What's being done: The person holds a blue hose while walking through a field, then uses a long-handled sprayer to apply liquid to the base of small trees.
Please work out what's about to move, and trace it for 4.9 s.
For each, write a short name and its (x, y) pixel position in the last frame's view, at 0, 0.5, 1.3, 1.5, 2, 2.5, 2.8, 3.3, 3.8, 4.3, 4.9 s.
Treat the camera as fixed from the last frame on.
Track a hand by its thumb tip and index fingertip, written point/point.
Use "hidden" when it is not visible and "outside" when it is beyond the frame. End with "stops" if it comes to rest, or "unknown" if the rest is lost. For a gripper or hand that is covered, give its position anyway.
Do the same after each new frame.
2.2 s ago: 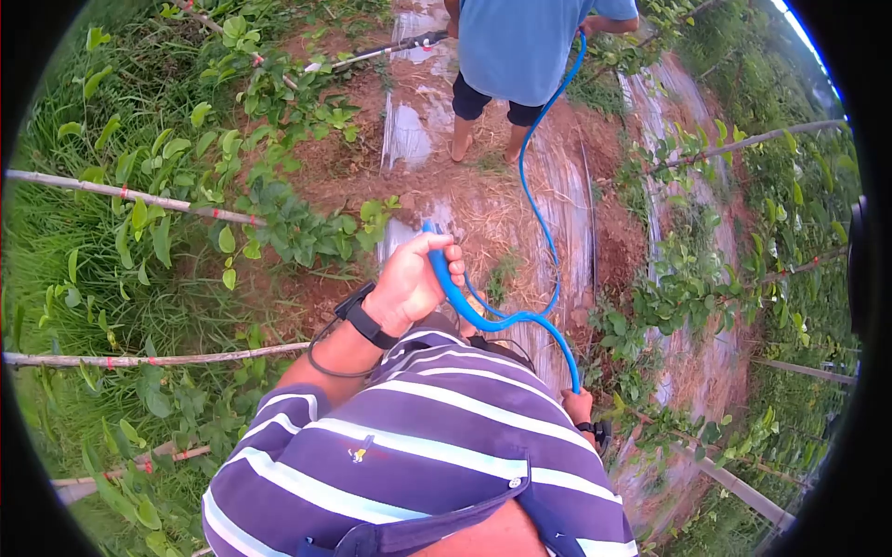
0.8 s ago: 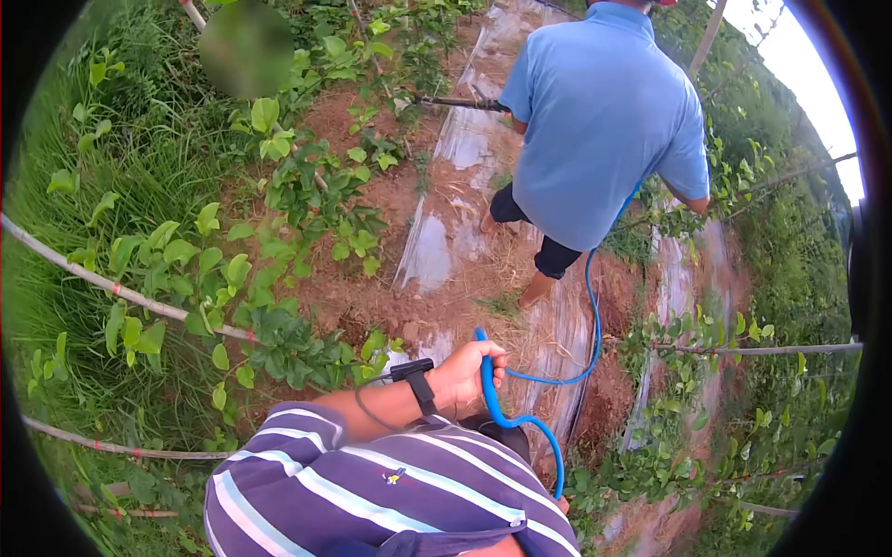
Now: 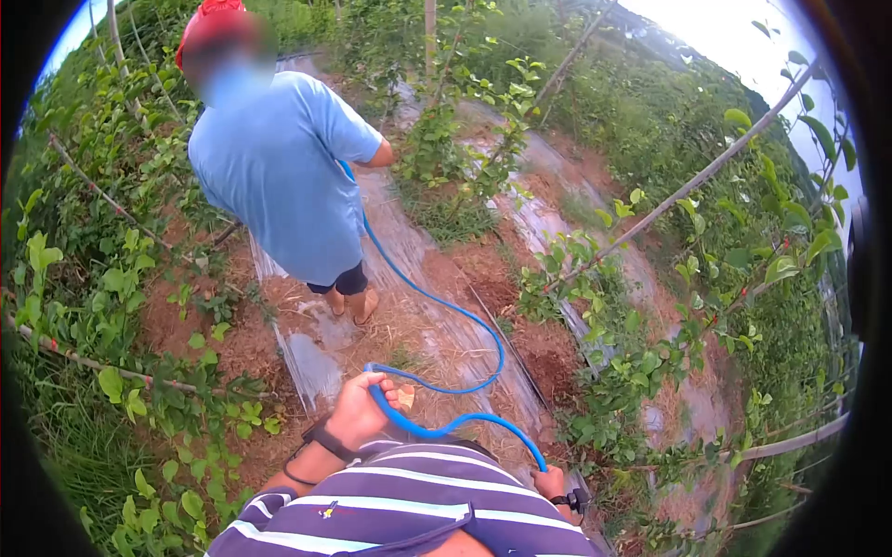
blue hose: (457, 422) (429, 330) (423, 391) (447, 380) (454, 403) (429, 370) (424, 367) (429, 368) (427, 379) (424, 382) (418, 385)
left hand: (381, 374)/(382, 378) (350, 314)/(350, 319) (359, 295)/(358, 299) (395, 306)/(392, 309) (409, 319)/(407, 323) (382, 298)/(378, 302) (383, 290)/(380, 294) (387, 292)/(384, 296) (394, 305)/(390, 307) (389, 307)/(387, 310) (385, 308)/(383, 309)
right hand: (533, 472)/(539, 474) (499, 376)/(505, 383) (486, 432)/(493, 434) (482, 462)/(487, 468) (487, 486)/(490, 488) (465, 467)/(468, 471) (455, 466)/(460, 471) (449, 461)/(452, 467) (441, 468)/(443, 474) (438, 471)/(439, 476) (438, 476)/(440, 482)

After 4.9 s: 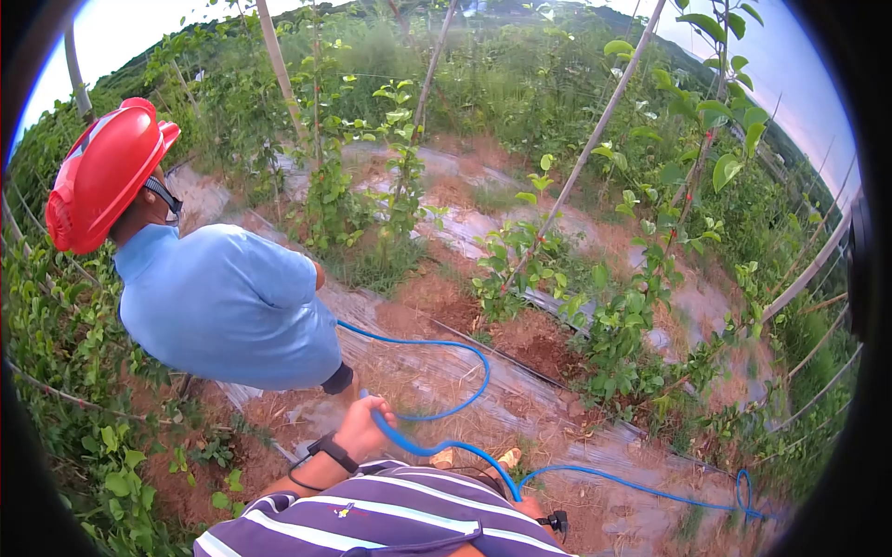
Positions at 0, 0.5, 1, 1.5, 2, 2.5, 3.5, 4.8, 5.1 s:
blue hose: (447, 444) (478, 442) (504, 452) (508, 480) (480, 478) (481, 483) (465, 496) (472, 490) (475, 486)
left hand: (381, 400)/(381, 402) (387, 411)/(388, 415) (426, 453)/(427, 458) (434, 496)/(435, 499) (422, 521)/(427, 526) (424, 524)/(428, 526) (405, 527)/(408, 529) (397, 536)/(401, 540) (396, 535)/(403, 542)
right hand: (510, 504)/(515, 508) (549, 494)/(554, 499) (567, 483)/(572, 486) (575, 488)/(582, 488) (550, 465)/(557, 463) (558, 462)/(565, 460) (548, 466)/(551, 464) (553, 464)/(558, 462) (559, 443)/(560, 439)

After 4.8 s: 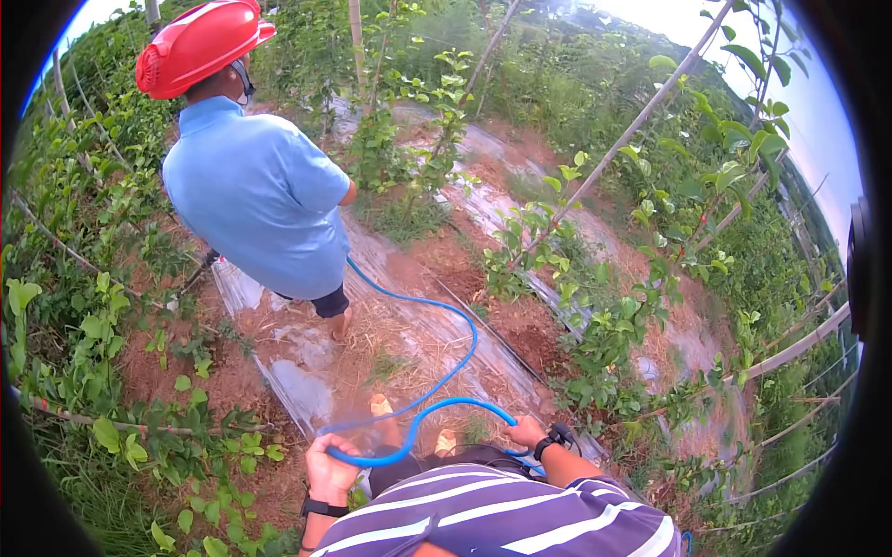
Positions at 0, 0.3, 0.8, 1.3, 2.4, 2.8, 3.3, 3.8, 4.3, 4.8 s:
blue hose: (417, 421) (420, 414) (409, 376) (446, 395) (451, 401) (452, 406) (446, 407) (435, 408) stops
left hand: (328, 434)/(330, 440) (327, 432)/(331, 440) (345, 410)/(348, 418) (343, 409)/(345, 415) (372, 397)/(373, 403) (369, 400)/(373, 405) (361, 404)/(364, 409) (350, 408)/(351, 415) (341, 406)/(343, 409) (342, 407)/(343, 415)
right hand: (505, 430)/(511, 431) (516, 406)/(518, 404) (470, 385)/(469, 386) (515, 418)/(515, 419) (523, 426)/(526, 429) (524, 431)/(529, 433) (520, 432)/(525, 433) (514, 433)/(519, 436) stops

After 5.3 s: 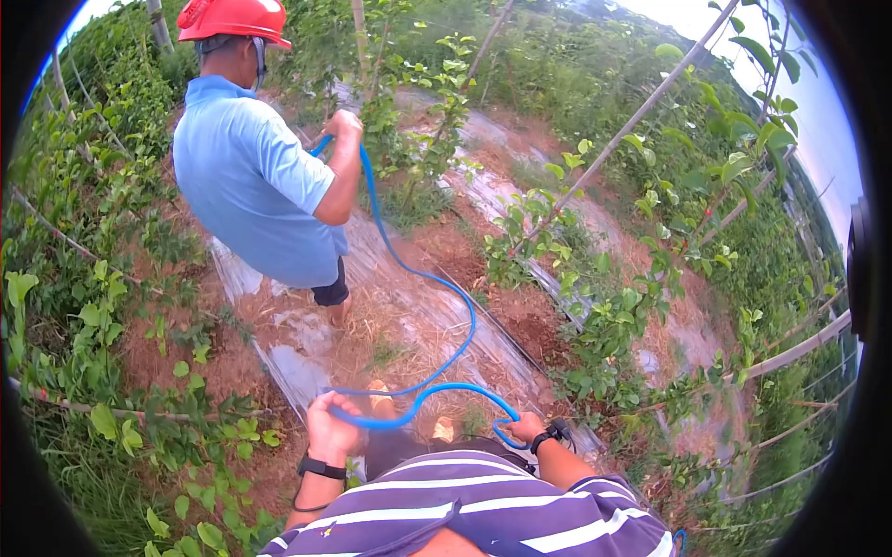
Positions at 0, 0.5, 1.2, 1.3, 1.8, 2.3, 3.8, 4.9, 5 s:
blue hose: (422, 397) (415, 402) (420, 403) (420, 401) (418, 402) (415, 400) (433, 387) (421, 356) (423, 353)
left hand: (330, 392)/(332, 396) (330, 394)/(331, 400) (340, 391)/(340, 395) (339, 391)/(339, 395) (337, 393)/(338, 397) (334, 394)/(335, 399) (345, 372)/(347, 378) (338, 305)/(337, 310) (336, 304)/(336, 310)
right hand: (507, 425)/(513, 428) (506, 424)/(510, 422) (509, 429)/(511, 428) (508, 430)/(510, 430) (507, 429)/(510, 430) (504, 426)/(507, 427) (511, 426)/(512, 427) (489, 427)/(492, 432) (486, 427)/(491, 432)

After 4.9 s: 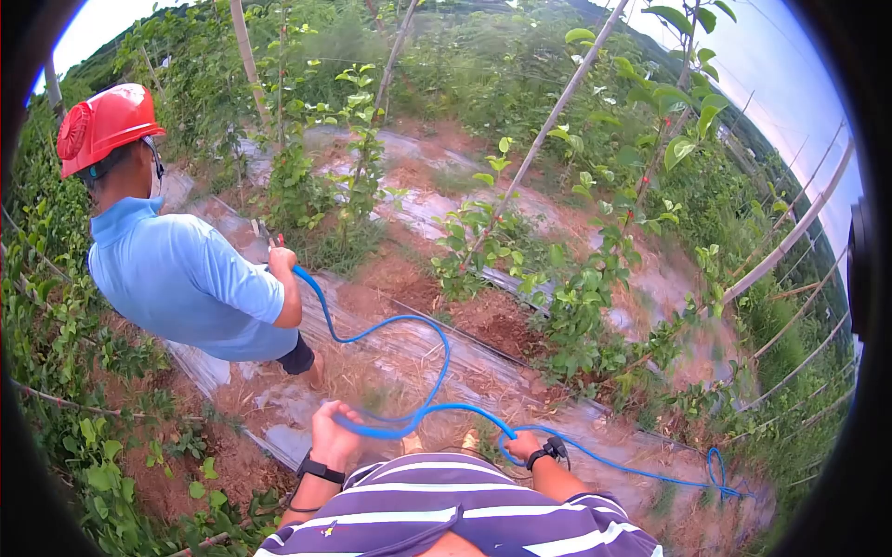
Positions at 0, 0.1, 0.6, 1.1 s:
blue hose: (425, 411) (425, 407) (418, 416) (411, 423)
right hand: (506, 443)/(511, 447) (503, 444)/(509, 446) (495, 454)/(501, 455) (494, 459)/(498, 460)

